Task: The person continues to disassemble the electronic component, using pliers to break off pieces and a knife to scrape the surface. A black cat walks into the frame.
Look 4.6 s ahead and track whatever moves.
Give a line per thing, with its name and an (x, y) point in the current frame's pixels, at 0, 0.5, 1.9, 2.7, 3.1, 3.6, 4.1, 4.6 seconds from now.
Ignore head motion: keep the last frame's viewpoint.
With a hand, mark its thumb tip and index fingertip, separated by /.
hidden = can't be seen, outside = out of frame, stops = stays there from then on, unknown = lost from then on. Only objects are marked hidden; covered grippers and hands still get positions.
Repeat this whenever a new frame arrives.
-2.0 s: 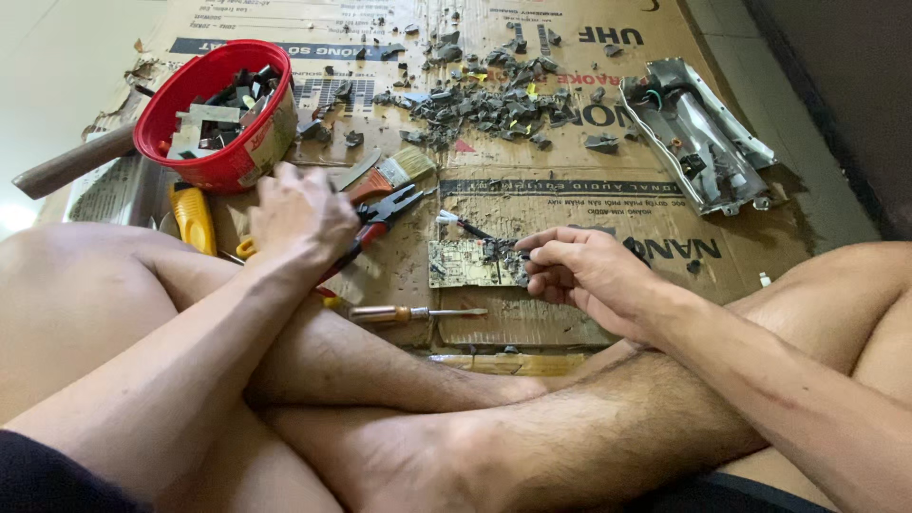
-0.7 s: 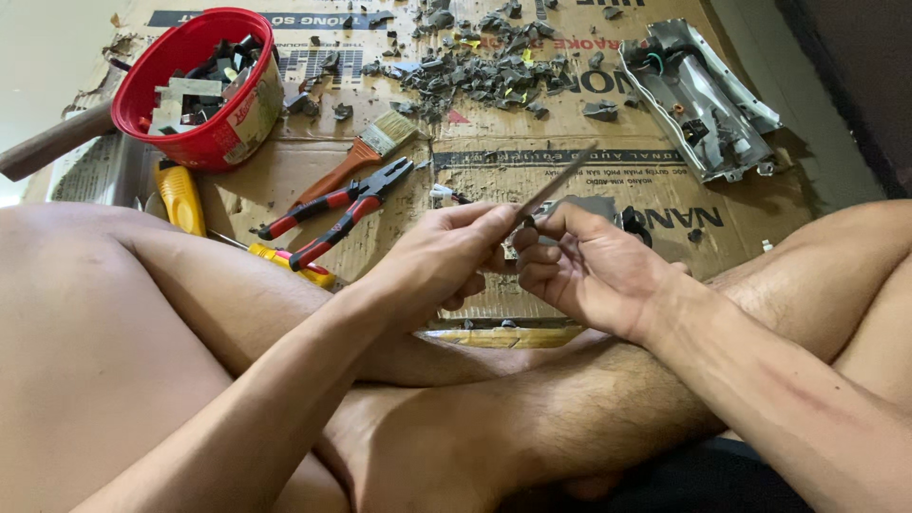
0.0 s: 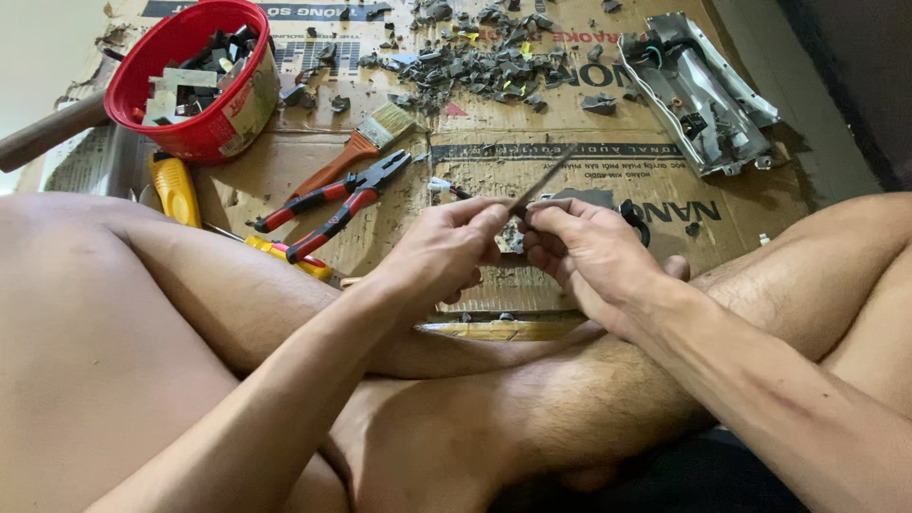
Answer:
yellow-handled knife: (510, 211) (488, 200) (318, 113) (292, 156) stops
amber-handled flat screwdriver: (351, 282) (351, 282) (351, 282) (419, 278) (440, 235) (489, 214) (479, 219) (492, 211)
circuit board with grey potting and cables: (549, 221) (549, 221) (549, 221) (513, 224) (520, 226) (523, 228) (512, 226) (522, 231)
left hand: (499, 206)/(511, 203) (482, 200)/(498, 200) (337, 199)/(318, 136) (385, 273)/(405, 275) (442, 254)/(436, 265) (468, 237)/(467, 266) (477, 253)/(483, 251) (476, 242)/(491, 260)
right hand: (531, 219)/(533, 211) (527, 214)/(526, 210) (488, 231)/(485, 236) (522, 262)/(537, 202) (518, 265)/(529, 208) (514, 282)/(527, 221) (528, 270)/(531, 215) (520, 280)/(533, 221)

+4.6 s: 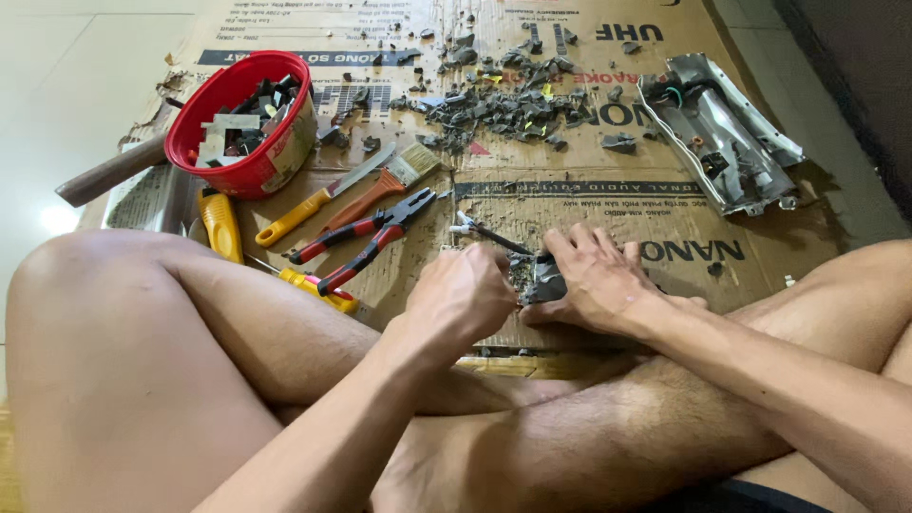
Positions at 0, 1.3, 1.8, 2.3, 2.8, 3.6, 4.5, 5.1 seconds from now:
amber-handled flat screwdriver: (510, 256) (508, 279) (511, 279) (513, 269) (506, 281) hidden (484, 297) (492, 302)
circuit board with grey potting and cables: (539, 276) (525, 283) (524, 279) (528, 277) (526, 281) (529, 275) (521, 291) (526, 292)
left hand: (495, 281)/(509, 298) (498, 291)/(511, 293) (496, 314)/(512, 294) (503, 310)/(506, 282) (505, 287)/(515, 287) (503, 311)/(512, 286) (479, 302)/(492, 306) (469, 308)/(479, 317)
right hand: (538, 315)/(551, 257) (558, 308)/(545, 268) (566, 298)/(549, 262) (555, 297)/(550, 262) (531, 323)/(543, 267) (581, 297)/(552, 264) (516, 340)/(536, 271) (539, 333)/(541, 274)

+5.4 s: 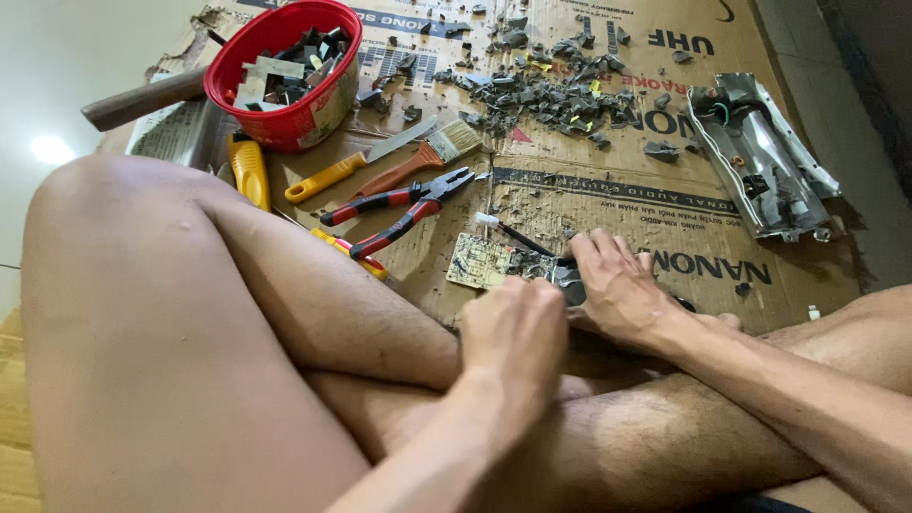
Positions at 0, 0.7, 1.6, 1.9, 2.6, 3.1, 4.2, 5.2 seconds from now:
amber-handled flat screwdriver: hidden hidden (532, 280) (529, 282) hidden hidden hidden (517, 302)
left hand: (538, 306)/(531, 310) (518, 305)/(523, 304) (539, 275)/(534, 285) (526, 278)/(526, 276) (541, 300)/(541, 301) (523, 298)/(523, 311) (537, 304)/(527, 305) (500, 312)/(492, 309)
right hand: (563, 312)/(581, 266) (558, 325)/(568, 262) (573, 311)/(575, 257) (567, 317)/(567, 259) (565, 305)/(570, 262) (549, 321)/(569, 259) (579, 305)/(577, 262) (538, 310)/(565, 252)

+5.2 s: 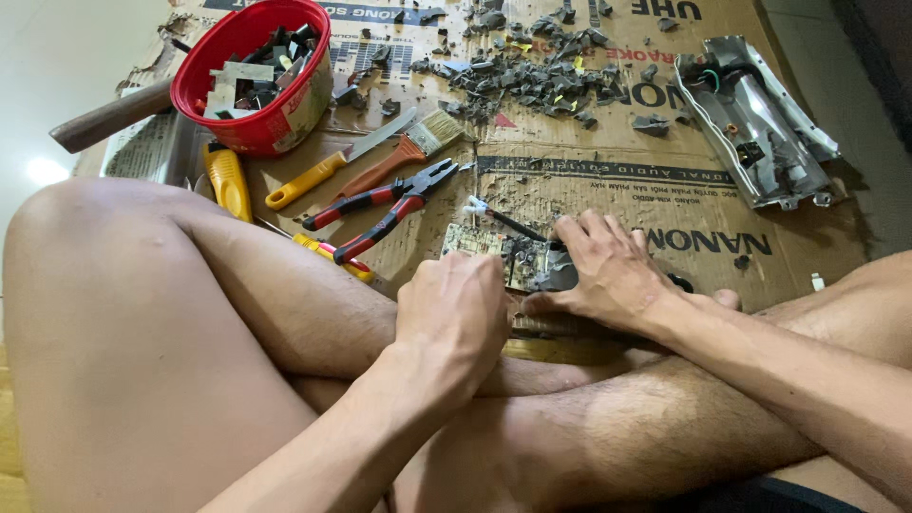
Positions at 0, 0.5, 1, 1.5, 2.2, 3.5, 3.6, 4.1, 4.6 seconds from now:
red and black pliers: (396, 198) (396, 198) (396, 198) (396, 198) (396, 198) (451, 191) (465, 202) (484, 200) (504, 224)
amber-handled flat screwdriver: (509, 295) (488, 265) (482, 276) (483, 280) (480, 285) (458, 262) stops
circuit board with grey potting and cables: (542, 265) (527, 265) (525, 275) (530, 277) (525, 277) (574, 250) (582, 248) stops
left hand: (490, 308)/(483, 305) (487, 267)/(490, 272) (469, 286)/(480, 292) (470, 284)/(485, 292) (471, 287)/(483, 296) (429, 201)/(447, 183) (442, 213)/(455, 189) (459, 237)/(487, 191) (492, 255)/(471, 265)
right hand: (532, 301)/(556, 240) (503, 265)/(524, 240) (509, 237)/(523, 243) (515, 260)/(519, 248) (510, 251)/(519, 242) (571, 286)/(588, 219) stops

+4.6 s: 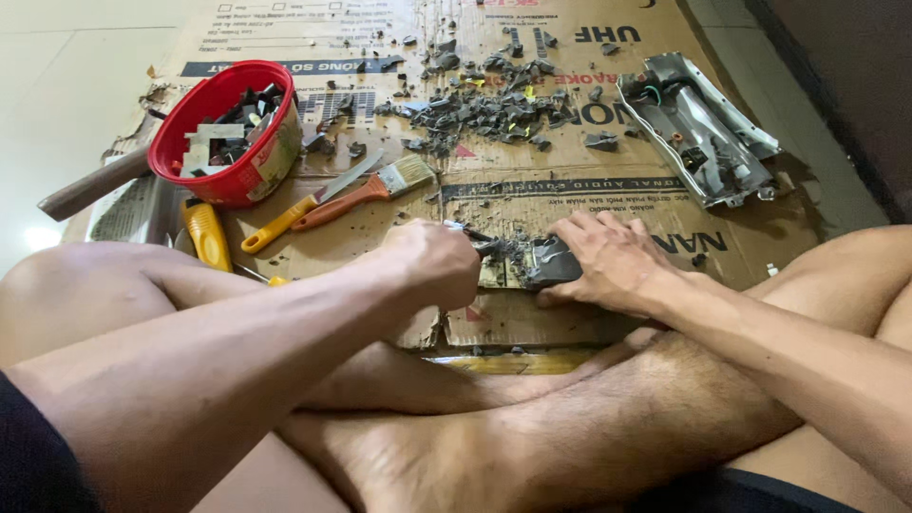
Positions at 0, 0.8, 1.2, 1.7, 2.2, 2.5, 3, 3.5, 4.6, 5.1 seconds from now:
red and black pliers: (470, 245) (453, 267) (402, 239) (329, 284) (380, 261) (380, 261) (394, 256) (391, 229) (476, 266) (452, 284)
circuit board with grey potting and cables: (536, 262) (508, 264) (508, 264) (508, 264) (508, 264) (508, 264) (508, 264) (508, 264) (536, 266) (536, 259)
small dark electronic component: hidden (523, 246) (544, 224) (531, 229) (510, 270) hidden hidden hidden hidden hidden
left hand: (462, 276)/(444, 288) (442, 290)/(445, 291) (392, 259)/(393, 255) (442, 240)/(446, 238) (504, 271)/(502, 273) (359, 168)/(370, 178) (405, 295)/(380, 254) (362, 244)/(365, 227) (467, 295)/(440, 305) (479, 287)/(474, 303)
right hand: (542, 295)/(553, 235) (526, 258)/(515, 235) (547, 241)/(532, 216) (533, 234)/(529, 224) (514, 268)/(500, 259) (562, 207)/(566, 209) (515, 248)/(520, 237) (505, 253)/(504, 251) (538, 290)/(553, 234) (531, 289)/(549, 235)

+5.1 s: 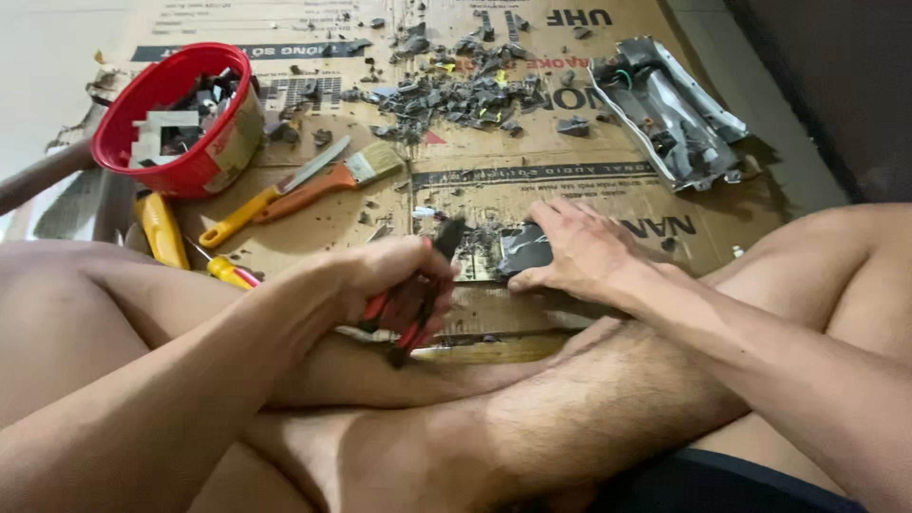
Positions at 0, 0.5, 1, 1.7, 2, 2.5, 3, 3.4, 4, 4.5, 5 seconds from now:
red and black pliers: (425, 279) (437, 269) (436, 276) (429, 288) (429, 286) (433, 293) (427, 288) (414, 184) (419, 221) (422, 213) (388, 232)
circuit board with grey potting and cables: (510, 251) (491, 262) (491, 262) (491, 262) (491, 262) (491, 262) (491, 262) (491, 262) (491, 262) (491, 262) (499, 260)
left hand: (453, 281)/(448, 298) (459, 293)/(450, 301) (461, 290)/(459, 298) (460, 286)/(448, 300) (455, 298)/(442, 307) (454, 293)/(444, 309) (455, 265)/(443, 290) (453, 219)/(471, 229) (148, 120)/(157, 99) (446, 258)/(398, 229) (360, 246)/(357, 241)
right hand: (508, 282)/(525, 226) (515, 232)/(510, 227) (508, 229)/(512, 233) (499, 228)/(500, 235) (503, 230)/(499, 234) (502, 228)/(504, 234) (508, 222)/(513, 223) (477, 242)/(478, 242) (485, 254)/(491, 247) (483, 242)/(492, 237) (533, 286)/(545, 227)

